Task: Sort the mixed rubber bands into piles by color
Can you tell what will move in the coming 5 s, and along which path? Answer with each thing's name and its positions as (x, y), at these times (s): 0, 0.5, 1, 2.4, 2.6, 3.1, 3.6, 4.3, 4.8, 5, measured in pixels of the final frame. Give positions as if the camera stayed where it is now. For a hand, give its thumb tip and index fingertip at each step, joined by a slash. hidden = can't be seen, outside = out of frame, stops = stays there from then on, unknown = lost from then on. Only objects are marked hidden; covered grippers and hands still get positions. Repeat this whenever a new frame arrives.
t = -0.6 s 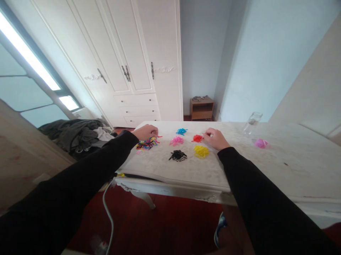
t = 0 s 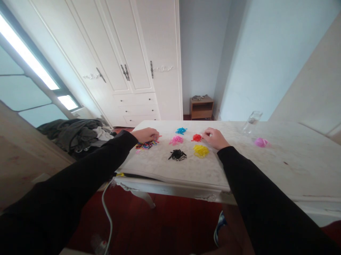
pink rubber band: hidden hidden (186, 127) (187, 126) (187, 127) (187, 128) (187, 127) (176, 135) hidden hidden
blue rubber band: hidden hidden hidden hidden hidden hidden hidden (197, 123) (190, 130) (188, 134)
left hand: (155, 139)/(155, 142) (159, 134)/(157, 135) (187, 127)/(187, 127) (189, 131)/(188, 129) (190, 131)/(188, 130) (187, 130)/(186, 132) (185, 128)/(185, 131) (175, 135)/(177, 137) (185, 135)/(190, 129) (187, 137)/(192, 131)
right hand: (202, 135)/(205, 139) (202, 135)/(205, 139) (204, 131)/(205, 137) (188, 125)/(190, 127) (188, 126)/(189, 128) (190, 127)/(192, 129) (190, 128)/(192, 130) (198, 124)/(198, 125) (190, 132)/(192, 133) (188, 136)/(188, 137)

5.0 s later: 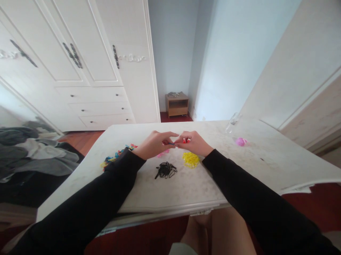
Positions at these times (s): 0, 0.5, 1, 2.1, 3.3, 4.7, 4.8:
left hand: (175, 147)/(179, 138) (174, 144)/(173, 145) (176, 145)/(174, 147) (160, 127)/(160, 129) (136, 135)/(134, 136) (124, 150)/(122, 148) (125, 151)/(123, 148)
right hand: (175, 145)/(175, 146) (178, 140)/(180, 142) (175, 143)/(178, 146) (192, 135)/(193, 137) (194, 140)/(196, 141) (194, 142)/(197, 144) (194, 142)/(197, 144)

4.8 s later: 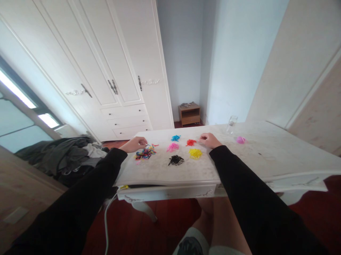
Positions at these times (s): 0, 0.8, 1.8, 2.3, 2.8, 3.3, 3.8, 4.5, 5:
black rubber band: hidden hidden hidden (182, 135) (186, 139) (186, 139) (187, 136) (181, 135) (175, 132)
left hand: (148, 147)/(147, 146) (148, 147)/(145, 147) (157, 145)/(156, 146) (182, 137)/(181, 138) (185, 141)/(186, 142) (185, 141)/(184, 140) (184, 138)/(183, 139) (181, 134)/(180, 136) (176, 131)/(175, 131)
right hand: (198, 141)/(201, 143) (198, 141)/(201, 144) (198, 141)/(201, 144) (198, 139)/(200, 142) (185, 141)/(187, 142) (187, 138)/(189, 140) (193, 133)/(194, 135) (194, 137)/(194, 138) (195, 136)/(195, 137)

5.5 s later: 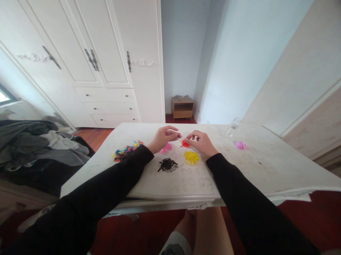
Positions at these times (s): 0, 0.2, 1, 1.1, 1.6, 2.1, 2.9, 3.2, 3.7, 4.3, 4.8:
black rubber band: (180, 136) (182, 138) (186, 137) (185, 137) (181, 142) (175, 159) hidden hidden hidden hidden hidden
left hand: (180, 134)/(178, 132) (182, 136)/(180, 133) (172, 131)/(166, 129) (172, 130)/(167, 129) (162, 120)/(163, 125) (165, 123)/(164, 125) (129, 147)/(127, 146) (127, 156)/(127, 155) (126, 158)/(127, 156) (122, 151)/(123, 151) (116, 167)/(115, 167)
right hand: (185, 140)/(187, 140) (182, 142)/(184, 139) (189, 138)/(189, 139) (188, 138)/(189, 140) (184, 143)/(185, 144) (176, 154)/(175, 152) (191, 141)/(191, 142) (193, 142)/(194, 143) stops

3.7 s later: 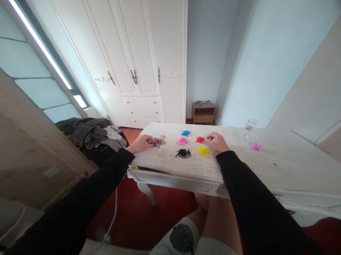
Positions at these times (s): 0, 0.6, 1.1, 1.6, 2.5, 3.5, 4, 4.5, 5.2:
left hand: (154, 145)/(154, 144) (153, 139)/(152, 140) (148, 148)/(147, 150) (152, 148)/(150, 150) (152, 146)/(152, 147) (151, 145)/(152, 146) (149, 145)/(150, 145) (151, 146)/(150, 145) (189, 131)/(188, 129)
right hand: (206, 139)/(207, 141) (206, 140)/(207, 142) (205, 140)/(206, 142) (204, 140)/(205, 142) (198, 139)/(198, 141) (200, 140)/(202, 142) (201, 141)/(203, 142) (201, 140)/(203, 142) (193, 132)/(194, 132)

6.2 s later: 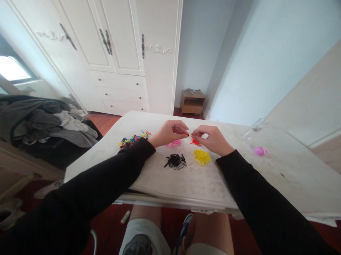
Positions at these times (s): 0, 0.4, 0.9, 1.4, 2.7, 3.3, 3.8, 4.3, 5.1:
left hand: (188, 137)/(187, 131) (187, 135)/(186, 132) (186, 135)/(186, 134) (187, 136)/(187, 134) (189, 140)/(189, 139) (189, 140)/(188, 139) (188, 137)/(189, 136) (185, 136)/(185, 138) (183, 128)/(183, 124)

